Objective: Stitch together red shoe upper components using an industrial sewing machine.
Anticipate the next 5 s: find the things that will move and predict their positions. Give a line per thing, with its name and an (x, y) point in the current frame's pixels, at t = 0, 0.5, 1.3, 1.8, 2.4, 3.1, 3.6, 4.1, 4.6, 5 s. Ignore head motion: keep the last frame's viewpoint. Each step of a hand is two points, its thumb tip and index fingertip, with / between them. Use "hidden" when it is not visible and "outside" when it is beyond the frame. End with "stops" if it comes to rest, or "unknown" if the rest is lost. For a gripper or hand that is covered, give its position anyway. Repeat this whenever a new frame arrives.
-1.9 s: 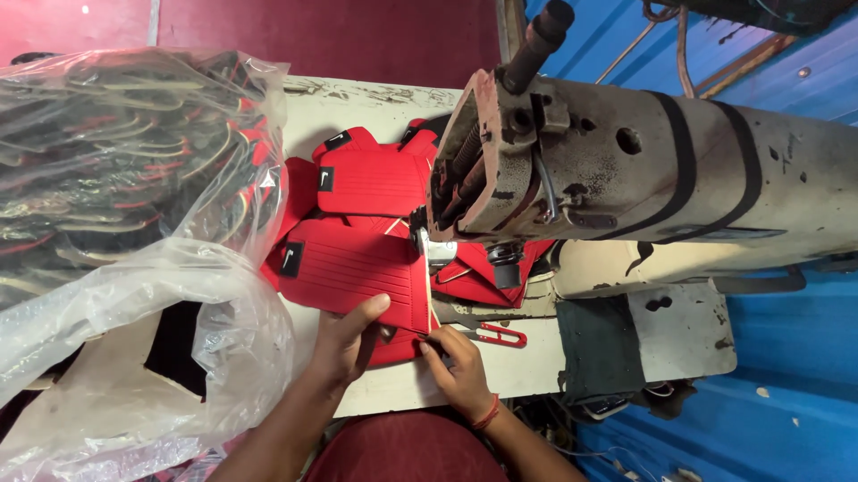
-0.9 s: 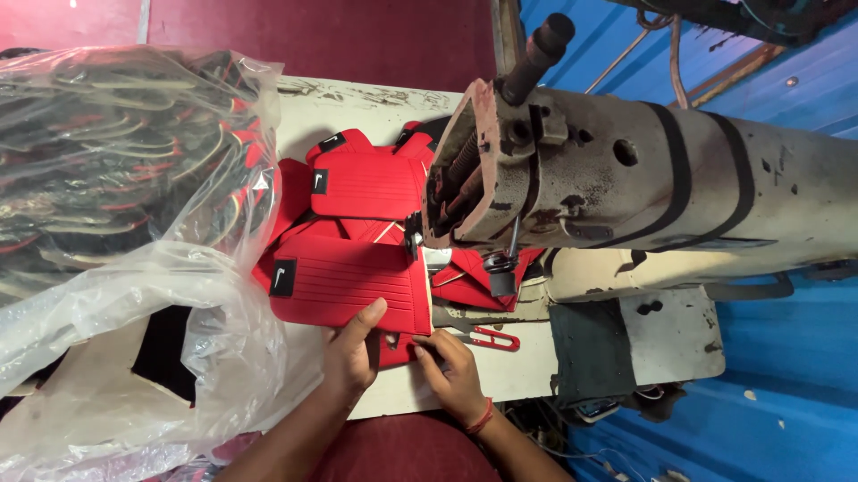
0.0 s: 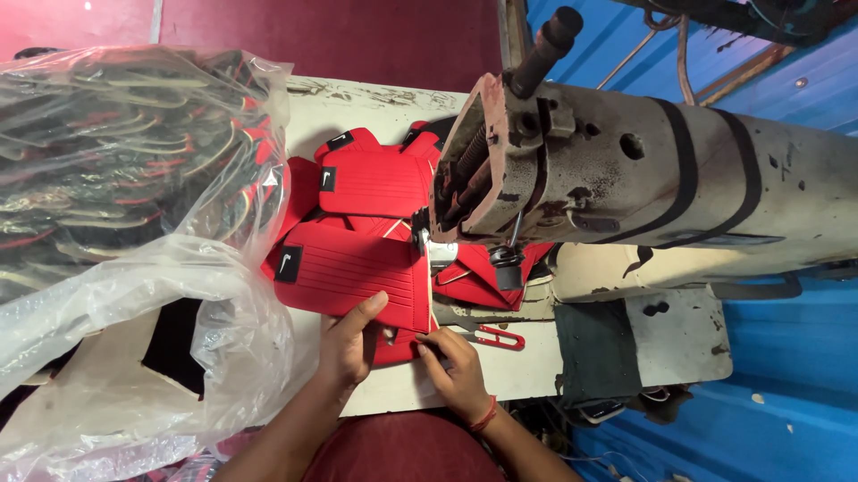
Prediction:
red ribbed shoe tongue with black label: (353, 274) (356, 270) (356, 219) (358, 222) (357, 217) (350, 230) (403, 326) (474, 301) (478, 299) (480, 291)
left hand: (378, 297)/(376, 286) (382, 292)/(381, 284) (378, 236)/(378, 234) (376, 234)/(375, 234) (329, 223)/(341, 212) (318, 256)/(281, 213) (373, 419)/(370, 395) (414, 299)/(410, 283) (407, 296)/(409, 282) (412, 290)/(402, 271)
right hand: (422, 348)/(420, 339) (423, 345)/(421, 336) (423, 344)/(420, 336) (422, 345)/(420, 336) (422, 344)/(420, 337) (423, 346)/(419, 337) (459, 404)/(455, 328) (511, 336)/(542, 290) (517, 333)/(549, 289) (524, 312)/(550, 273)

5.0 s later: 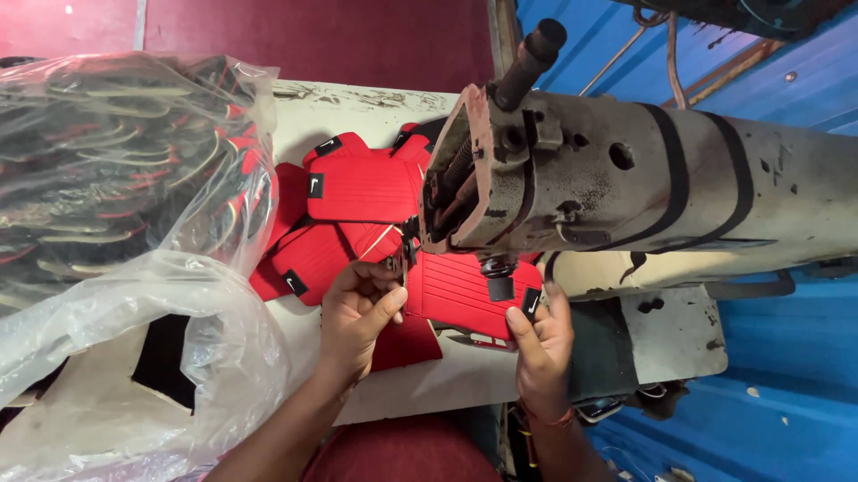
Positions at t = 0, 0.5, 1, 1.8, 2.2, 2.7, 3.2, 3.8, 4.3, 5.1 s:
red ribbed shoe tongue with black label: (471, 293) (466, 271) (452, 258) (442, 251) (442, 249) (376, 221) (367, 215) (373, 219) (348, 277) (356, 283)
left hand: (401, 296)/(391, 276) (399, 265)/(380, 257) (391, 241)/(381, 241) (394, 230)/(378, 220) (394, 224)/(377, 215) (392, 261)/(389, 249) (385, 255)/(382, 242) (326, 225)/(357, 216) (371, 309)/(366, 281) (375, 307)/(360, 282)
right hand: (515, 313)/(540, 272) (510, 284)/(534, 236) (510, 268)/(530, 239) (505, 250)/(512, 232) (506, 246)/(504, 235) (467, 314)/(479, 291) (425, 362)/(422, 347) stops

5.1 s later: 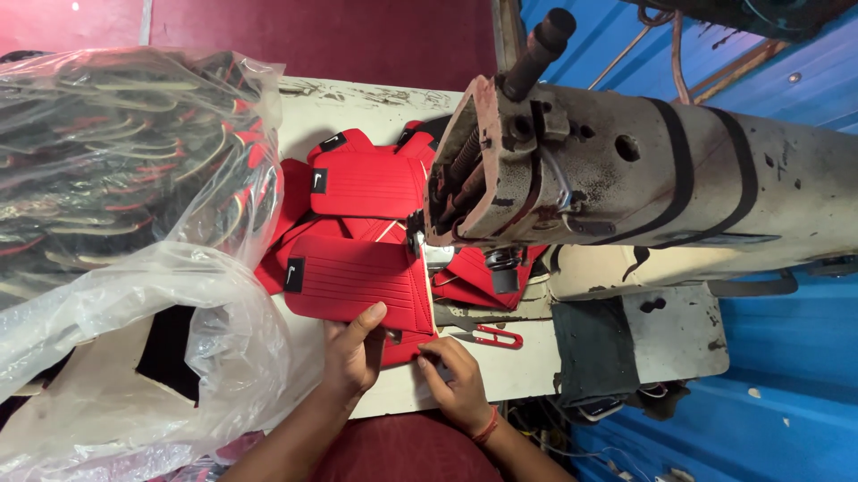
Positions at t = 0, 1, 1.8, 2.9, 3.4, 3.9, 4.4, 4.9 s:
red ribbed shoe tongue with black label: (359, 283) (360, 261) (349, 238) (348, 225) (337, 180) (332, 207) stops
red ribbed shoe tongue with black label: (398, 348) (398, 348) (398, 348) (398, 348) (398, 348) (398, 348) (381, 336) (348, 349)
left hand: (378, 307)/(363, 282) (382, 284)/(376, 271) (382, 251)/(374, 238) (397, 245)/(387, 227) (380, 208)/(354, 180) (366, 268)/(359, 270) (426, 430)/(418, 409) (395, 356)/(387, 339)
right hand: (423, 360)/(422, 349) (421, 360)/(421, 350) (693, 280)/(735, 273) outside unknown

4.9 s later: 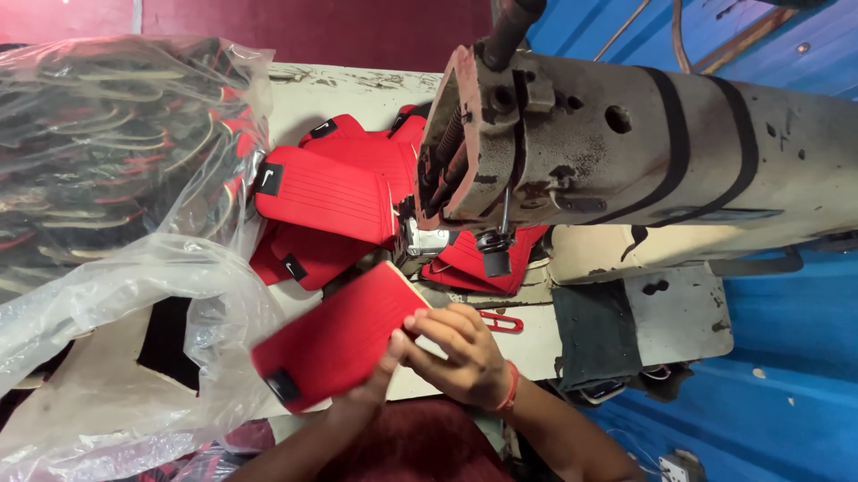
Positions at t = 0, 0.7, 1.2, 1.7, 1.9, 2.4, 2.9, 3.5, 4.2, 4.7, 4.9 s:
red ribbed shoe tongue with black label: (326, 195) (326, 195) (326, 195) (326, 195) (343, 154) (352, 154) (348, 158) (343, 170) stops
red ribbed shoe tongue with black label: (342, 336) (333, 207) (327, 212) (333, 202) (333, 211) (333, 211) (333, 211) (435, 321) (388, 317) (388, 300) (390, 300)
red thread snips: (499, 321) (499, 321) (483, 319) (498, 326) (515, 253) hidden hidden (479, 324) stops
left hand: (395, 344)/(387, 327) (369, 230)/(379, 224) (371, 229)/(379, 223) (383, 260)/(385, 243) (385, 238)/(388, 216) (382, 211)/(380, 183) (360, 235)/(355, 219) (360, 289)/(329, 233) (365, 277)/(365, 254) (362, 251)/(370, 227) (358, 244)/(372, 230)
right hand: (413, 350)/(393, 340) (420, 331)/(423, 295) (481, 337)/(491, 307) (502, 332)/(500, 321) (508, 266)/(506, 242) (485, 237)/(478, 229) (482, 249)/(486, 240) (461, 354)/(457, 315) (425, 374)/(433, 319) (428, 348)/(435, 297) (430, 348)/(436, 297)

